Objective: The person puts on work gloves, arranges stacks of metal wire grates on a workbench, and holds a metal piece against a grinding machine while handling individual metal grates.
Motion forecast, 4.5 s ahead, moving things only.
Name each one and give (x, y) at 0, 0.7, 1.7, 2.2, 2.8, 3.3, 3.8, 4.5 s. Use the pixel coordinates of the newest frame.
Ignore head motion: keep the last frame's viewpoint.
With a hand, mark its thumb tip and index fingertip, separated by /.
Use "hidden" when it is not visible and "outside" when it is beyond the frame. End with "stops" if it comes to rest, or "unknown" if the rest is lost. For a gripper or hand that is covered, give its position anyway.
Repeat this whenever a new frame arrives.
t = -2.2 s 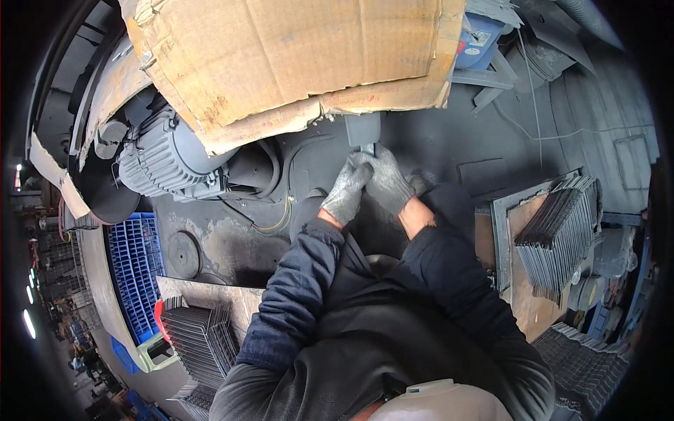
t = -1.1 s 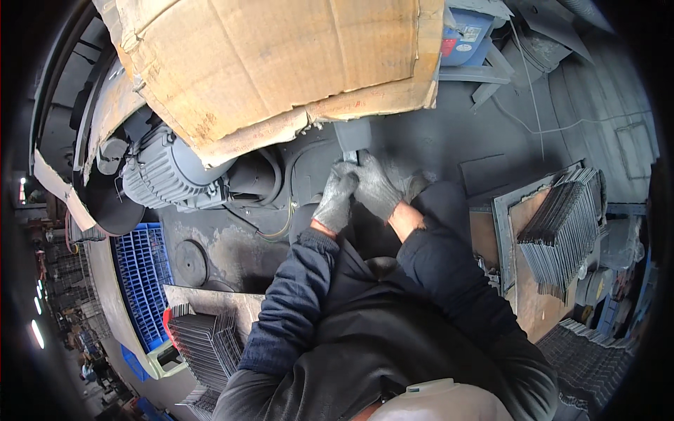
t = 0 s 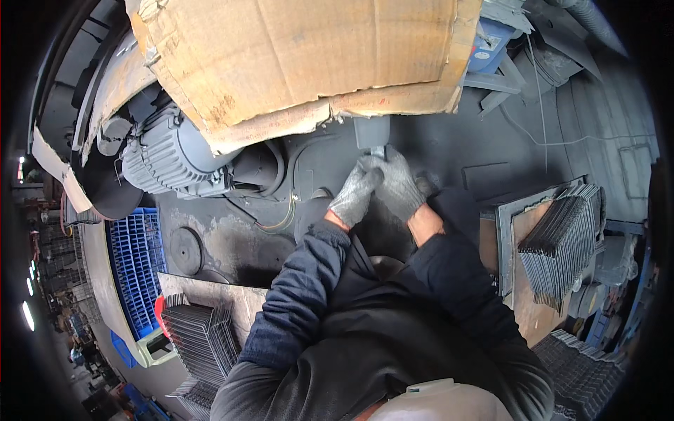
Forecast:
small gray metal piece: (377, 154) (387, 153) (387, 149) (385, 149) (375, 152) (372, 152) (361, 153) (372, 154)
left hand: (382, 174)/(384, 162) (389, 176)/(394, 160) (385, 167)/(389, 157) (382, 169)/(386, 156) (374, 167)/(380, 158) (372, 170)/(376, 158) (359, 169)/(363, 160) (372, 169)/(376, 162)
right hand: (360, 161)/(366, 156) (370, 160)/(375, 156) (374, 155)/(372, 155) (372, 155)/(369, 154) (361, 160)/(359, 157) (357, 161)/(358, 156) (346, 162)/(349, 159) (359, 160)/(359, 160)

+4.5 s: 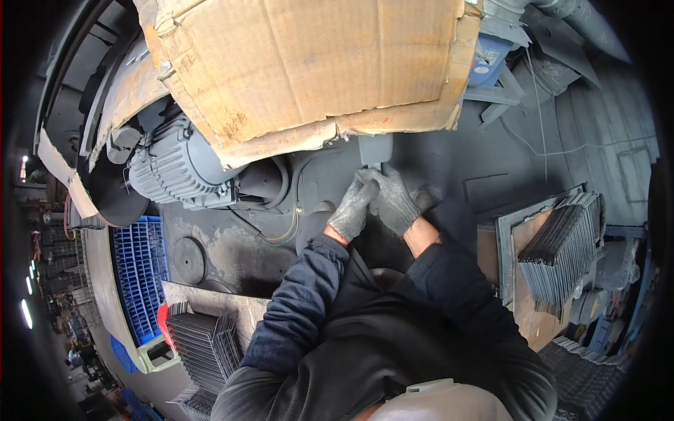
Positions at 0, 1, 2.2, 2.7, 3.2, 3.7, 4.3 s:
small gray metal piece: (375, 168) (383, 169) (288, 186) (136, 54) (160, 46) hidden hidden
left hand: (375, 183)/(379, 176) (387, 193)/(388, 181) (309, 204)/(266, 171) (141, 50)/(127, 53) (172, 44)/(153, 42) (153, 257)/(130, 232) (187, 334)/(170, 326)
right hand: (362, 174)/(363, 175) (371, 173)/(371, 175) (349, 216)/(340, 211) (345, 241)/(346, 217) (343, 245)/(344, 223) (352, 246)/(349, 223) (354, 248)/(355, 224)

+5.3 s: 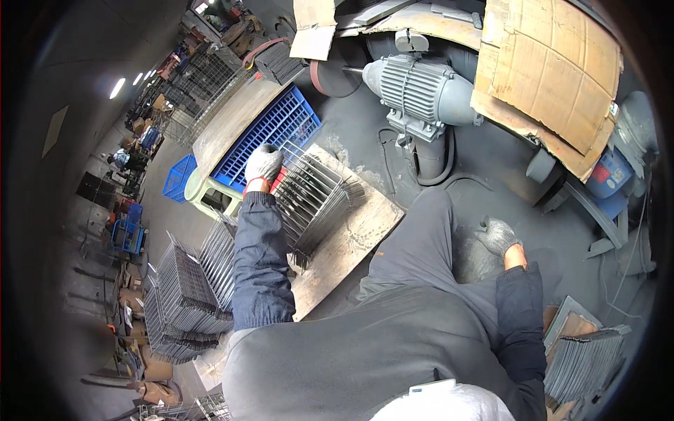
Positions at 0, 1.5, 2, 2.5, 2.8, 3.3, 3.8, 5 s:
metal wire grate: (298, 187) (504, 211) (496, 219) (497, 226) (492, 237) (504, 237) (493, 235) (495, 235)
left hand: (277, 153)/(276, 153) (479, 176)/(485, 177) (469, 182)/(473, 182) (473, 187)/(467, 190) (470, 196)/(473, 198) (486, 219)/(493, 222) (474, 224)/(478, 229) (471, 212)/(471, 225)
right hand: (476, 234)/(484, 224) (510, 243)/(512, 235) (520, 231)/(510, 228) (531, 242)/(517, 235) (538, 239)/(526, 237) (529, 240)/(522, 237) (518, 235)/(512, 229) (518, 246)/(512, 238)

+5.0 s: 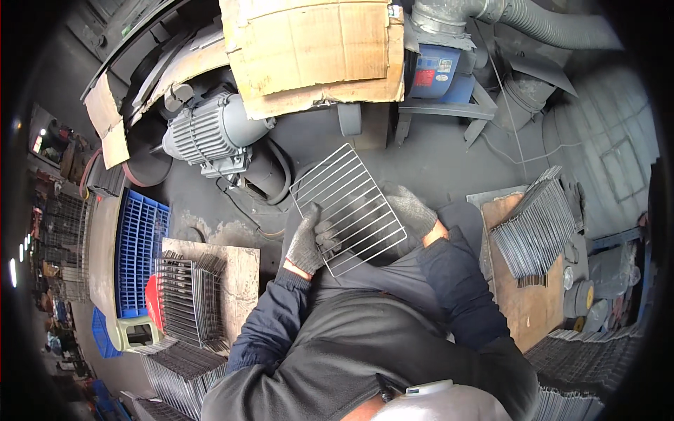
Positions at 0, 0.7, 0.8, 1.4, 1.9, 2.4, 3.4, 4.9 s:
metal wire grate: (349, 208) (322, 201) (315, 203) (319, 205) (326, 211) (345, 192) (343, 187) (333, 228)
left hand: (312, 207)/(320, 217) (290, 200)/(293, 220) (285, 204)/(289, 220) (295, 208)/(297, 217) (307, 211)/(305, 221) (315, 189)/(318, 194) (317, 204)/(324, 201) (290, 221)/(310, 217)
right hand: (377, 201)/(368, 199) (388, 196)/(388, 192) (377, 203)/(381, 194) (377, 200)/(381, 194) (385, 185)/(384, 190) (372, 178)/(368, 172) (385, 204)/(381, 194) (379, 206)/(371, 203)

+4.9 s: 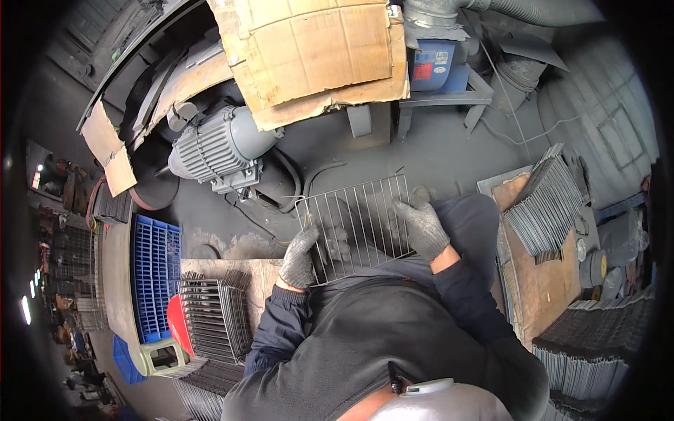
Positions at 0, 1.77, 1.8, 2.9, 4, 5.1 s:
metal wire grate: (355, 229) (359, 207) (363, 206) (397, 170) (381, 172) (397, 169)
left hand: (314, 229)/(331, 221) (325, 204)/(338, 201) (329, 206)/(337, 201) (370, 165)/(367, 163) (352, 164)/(350, 167) (367, 159)/(359, 160)
right hand: (397, 202)/(388, 201) (390, 189)/(383, 184) (391, 189)/(384, 184) (427, 154)/(428, 150) (410, 157)/(410, 157) (425, 149)/(425, 146)

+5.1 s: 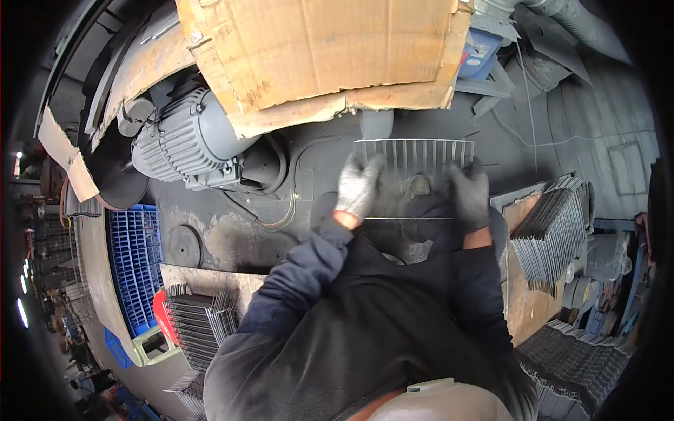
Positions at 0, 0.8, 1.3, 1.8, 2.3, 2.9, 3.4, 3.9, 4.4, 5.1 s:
metal wire grate: (413, 179) (354, 181) (351, 183) (355, 185) (389, 179) (351, 183) (318, 219) (383, 186) (404, 177) (353, 181)
left hand: (378, 160)/(367, 157) (319, 163)/(315, 171) (318, 163)/(315, 173) (322, 174)/(322, 175) (354, 185)/(355, 183) (319, 192)/(318, 194) (307, 262)/(291, 252) (338, 204)/(340, 205) (377, 169)/(369, 173) (328, 176)/(324, 179)
right hand: (450, 163)/(449, 157) (389, 165)/(390, 165) (388, 161)/(389, 163) (389, 160)/(389, 157) (430, 183)/(426, 175) (395, 182)/(391, 179) (345, 232)/(348, 186) (426, 213)/(443, 186) (438, 158)/(438, 152) (393, 164)/(394, 164)

